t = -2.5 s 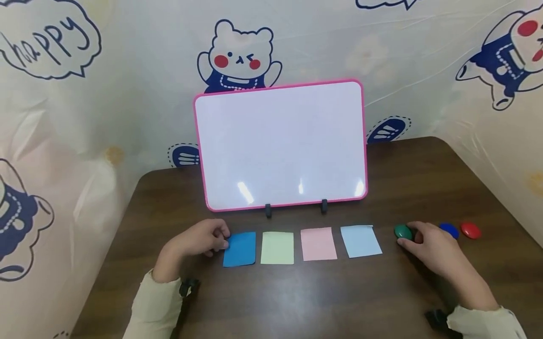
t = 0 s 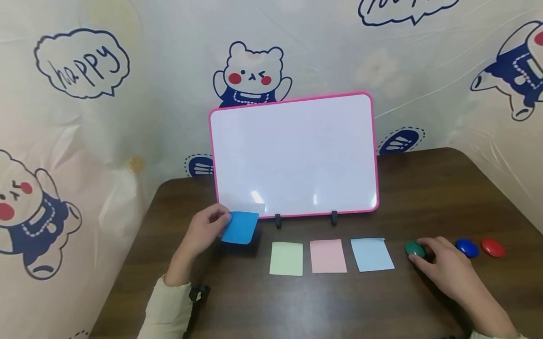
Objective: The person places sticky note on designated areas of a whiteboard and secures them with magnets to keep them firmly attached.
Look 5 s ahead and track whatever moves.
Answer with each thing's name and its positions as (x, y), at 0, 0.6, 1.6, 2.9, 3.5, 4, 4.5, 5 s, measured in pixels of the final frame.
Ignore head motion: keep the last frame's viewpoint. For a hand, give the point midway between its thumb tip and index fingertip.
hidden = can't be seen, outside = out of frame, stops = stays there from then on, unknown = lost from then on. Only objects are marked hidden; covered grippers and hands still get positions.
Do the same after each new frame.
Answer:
dark blue sticky note: (240, 228) (240, 226) (237, 206) (234, 185) (233, 168) (228, 156) stops
left hand: (222, 216) (219, 213) (215, 196) (212, 177) (210, 160) (206, 148) stops

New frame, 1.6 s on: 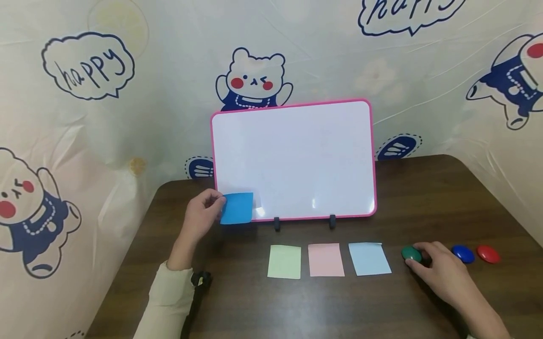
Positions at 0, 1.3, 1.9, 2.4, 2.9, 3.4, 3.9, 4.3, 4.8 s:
dark blue sticky note: (237, 208) (235, 187) (234, 171) (229, 159) stops
left hand: (215, 198) (212, 179) (211, 162) (207, 150) (208, 149) (207, 149) (209, 149) (212, 152) (213, 154)

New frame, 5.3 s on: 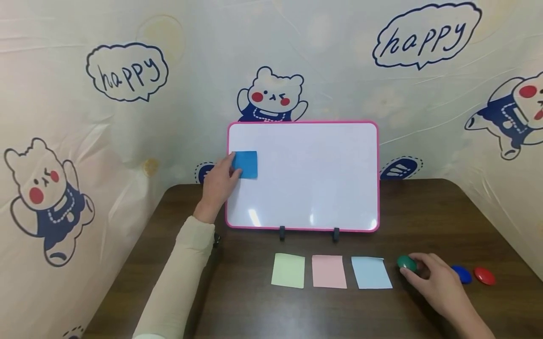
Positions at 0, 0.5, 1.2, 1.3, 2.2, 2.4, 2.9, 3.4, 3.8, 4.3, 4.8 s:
round green magnet: (406, 264) (392, 257) (359, 228) (356, 222) (300, 187) (290, 183) (266, 171) (254, 162) (249, 158) stops
right hand: (397, 265) (381, 259) (351, 231) (347, 225) (290, 190) (280, 185) (256, 173) (244, 162) (240, 157) stops

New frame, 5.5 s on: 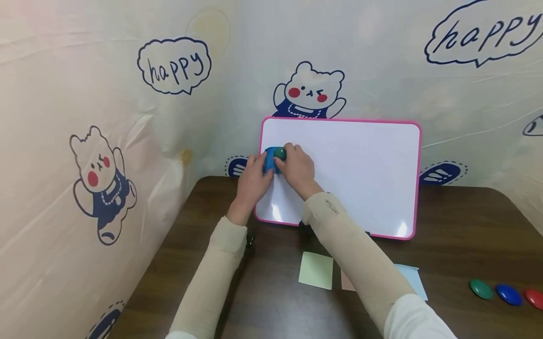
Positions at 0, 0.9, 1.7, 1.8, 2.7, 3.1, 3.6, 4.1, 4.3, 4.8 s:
light green sticky note: (316, 270) (316, 270) (316, 270) (316, 270) (311, 265) (313, 259) (314, 247) (314, 237) (313, 235) (313, 231)
left hand: (262, 161) (288, 235) (299, 256) (300, 254) (300, 246) (300, 241) (300, 232) (297, 223) (297, 221) (297, 216)
right hand: (271, 154) (375, 203) (471, 267) (475, 273) (472, 278) (474, 281) stops

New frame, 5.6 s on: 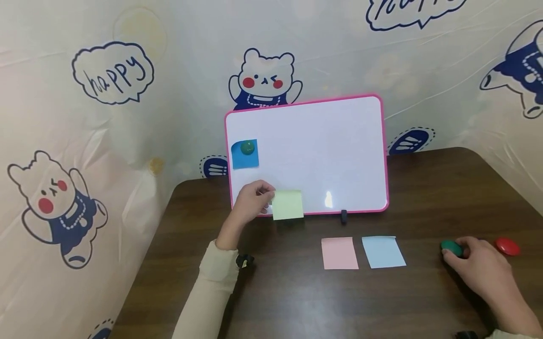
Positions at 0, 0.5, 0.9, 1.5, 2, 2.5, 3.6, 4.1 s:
light green sticky note: (288, 204) (284, 194) (282, 187) (281, 172) (280, 162) (279, 154) (277, 150) (277, 149)
left hand: (266, 193) (261, 183) (260, 175) (258, 161) (256, 151) (254, 145) (253, 141) (253, 138)

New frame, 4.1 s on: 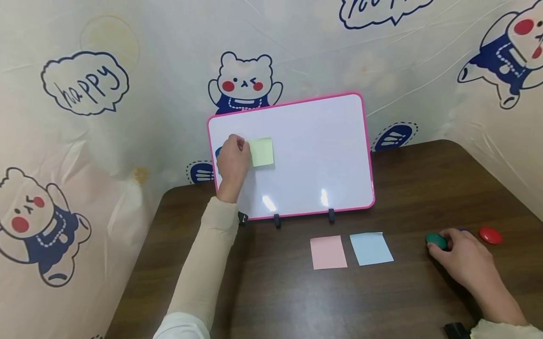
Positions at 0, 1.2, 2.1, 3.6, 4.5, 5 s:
round green magnet: (436, 241) (405, 229) (305, 176) (262, 150) (257, 146) (257, 146)
left hand: (236, 142) (246, 150) (244, 156) stops
right hand: (430, 242) (395, 230) (296, 180) (252, 151) stops

